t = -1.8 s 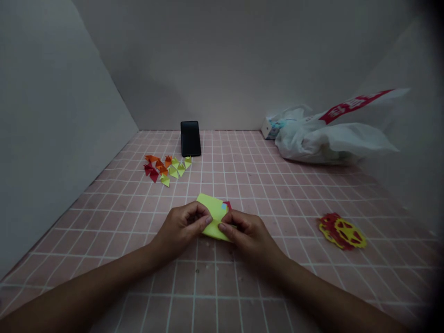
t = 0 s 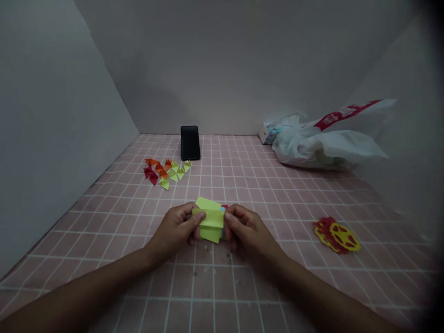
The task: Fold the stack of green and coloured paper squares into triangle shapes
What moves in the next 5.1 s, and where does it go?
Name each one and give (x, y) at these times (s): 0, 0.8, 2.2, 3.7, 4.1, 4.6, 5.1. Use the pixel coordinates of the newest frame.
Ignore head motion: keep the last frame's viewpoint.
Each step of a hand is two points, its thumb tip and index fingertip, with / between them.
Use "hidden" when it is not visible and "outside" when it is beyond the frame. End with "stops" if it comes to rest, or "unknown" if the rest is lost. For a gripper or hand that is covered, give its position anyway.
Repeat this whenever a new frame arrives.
small yellow-green folding paper: (211, 218) (212, 230) (216, 231) (209, 236) stops
left hand: (207, 213)/(201, 225) (212, 228)/(204, 235) (213, 227)/(205, 234) (212, 227)/(208, 224) (209, 229)/(208, 226) stops
right hand: (222, 214)/(224, 221) (217, 225)/(226, 236) (223, 215)/(229, 223) (225, 226)/(223, 225) (224, 227)/(225, 228) (222, 229)/(224, 225) (227, 222)/(224, 222)

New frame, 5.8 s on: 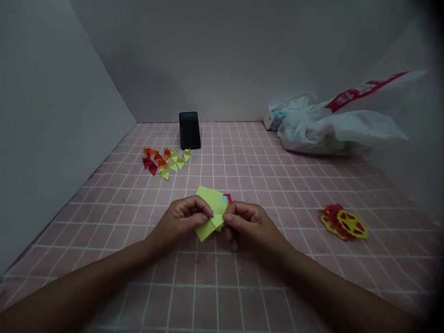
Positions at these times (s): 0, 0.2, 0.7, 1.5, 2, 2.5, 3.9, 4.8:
left hand: (208, 217)/(209, 217) (210, 212)/(210, 211) (213, 211)/(208, 218) (215, 217)/(205, 225) (211, 213)/(216, 203) (217, 219)/(210, 221) (211, 209)/(207, 205) (213, 217)/(210, 207)
right hand: (221, 215)/(229, 225) (222, 218)/(228, 229) (221, 216)/(228, 228) (216, 219)/(226, 230) (223, 217)/(230, 227) (220, 214)/(226, 216) (223, 221)/(221, 216) (227, 217)/(220, 214)

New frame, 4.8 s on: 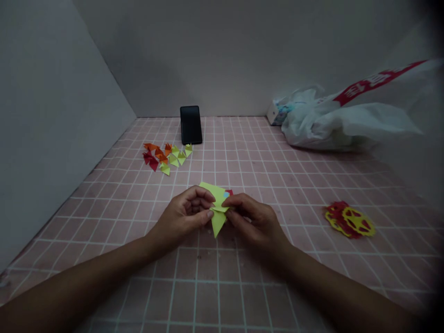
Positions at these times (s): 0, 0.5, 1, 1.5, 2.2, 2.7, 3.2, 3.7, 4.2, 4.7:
left hand: (215, 213)/(213, 203) (214, 213)/(211, 205) (213, 208)/(209, 203) (212, 208)/(207, 206) (211, 213)/(210, 215) (216, 207)/(211, 214) (217, 209)/(215, 218) stops
right hand: (229, 214)/(222, 210) (230, 215)/(223, 221) (229, 218)/(219, 225) (226, 215)/(223, 213) (220, 213)/(223, 220) (224, 212)/(222, 208) (223, 215)/(224, 215) (224, 215)/(225, 215) (222, 213)/(226, 219) (221, 215)/(228, 221)

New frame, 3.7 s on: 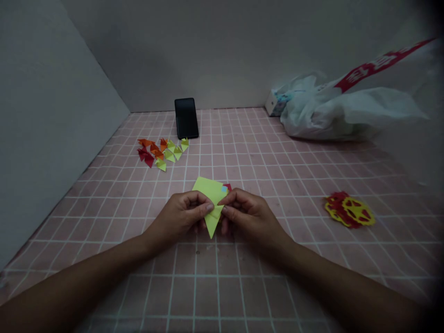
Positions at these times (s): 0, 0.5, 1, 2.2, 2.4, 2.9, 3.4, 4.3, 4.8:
small yellow-green folding paper: (213, 219) (213, 219) (215, 221) (211, 225) (214, 215) (214, 208) (211, 208) stops
left hand: (214, 206)/(212, 213) (214, 205)/(210, 211) (217, 208)/(210, 214) (217, 211)/(213, 217) (212, 198)/(214, 203) (211, 201)/(208, 199) (209, 200)/(205, 198) (207, 198)/(205, 197) (209, 198)/(206, 192)
right hand: (221, 209)/(222, 209) (219, 208)/(224, 213) (218, 209)/(226, 215) (216, 209)/(221, 219) (222, 201)/(226, 212) (223, 197)/(227, 206) (222, 200)/(224, 206) (222, 202)/(223, 209) (221, 201)/(222, 211)

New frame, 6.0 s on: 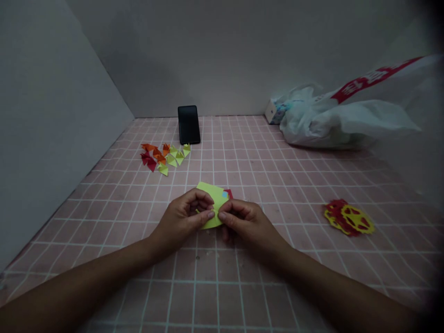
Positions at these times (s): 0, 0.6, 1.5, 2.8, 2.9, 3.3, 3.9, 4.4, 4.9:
small yellow-green folding paper: (214, 216) (213, 221) (215, 218) (218, 221) (218, 221) (217, 222) (216, 226) (214, 219) (214, 212)
left hand: (216, 213)/(211, 206) (217, 210)/(211, 206) (215, 211)/(215, 209) (214, 214)/(214, 219) (213, 215)/(214, 219) (216, 214)/(214, 220) (219, 214)/(214, 221) (214, 209)/(213, 214) (212, 205)/(210, 208)
right hand: (218, 213)/(222, 221) (218, 217)/(218, 226) (221, 210)/(226, 221) (219, 212)/(222, 225) (218, 212)/(222, 226) (219, 212)/(223, 226) (220, 214)/(229, 229) (220, 210)/(225, 224) (219, 218)/(221, 207)

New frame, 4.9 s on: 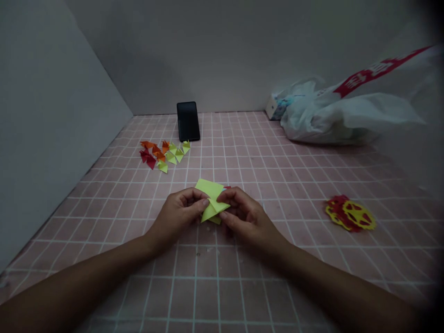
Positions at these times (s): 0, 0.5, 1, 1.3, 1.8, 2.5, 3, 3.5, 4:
left hand: (212, 202)/(210, 205) (213, 203)/(210, 206) (213, 202)/(209, 204) (210, 202)/(206, 196) (211, 199)/(208, 194) (209, 205)/(206, 204) (215, 207)/(211, 201) (214, 206)/(211, 213) (211, 199)/(206, 207)
right hand: (219, 215)/(221, 204) (222, 211)/(222, 210) (223, 215)/(219, 216) (223, 217)/(220, 220) (224, 218)/(218, 219) (220, 204)/(220, 216) (218, 211)/(224, 222) (219, 208)/(223, 220) (221, 203)/(224, 215)

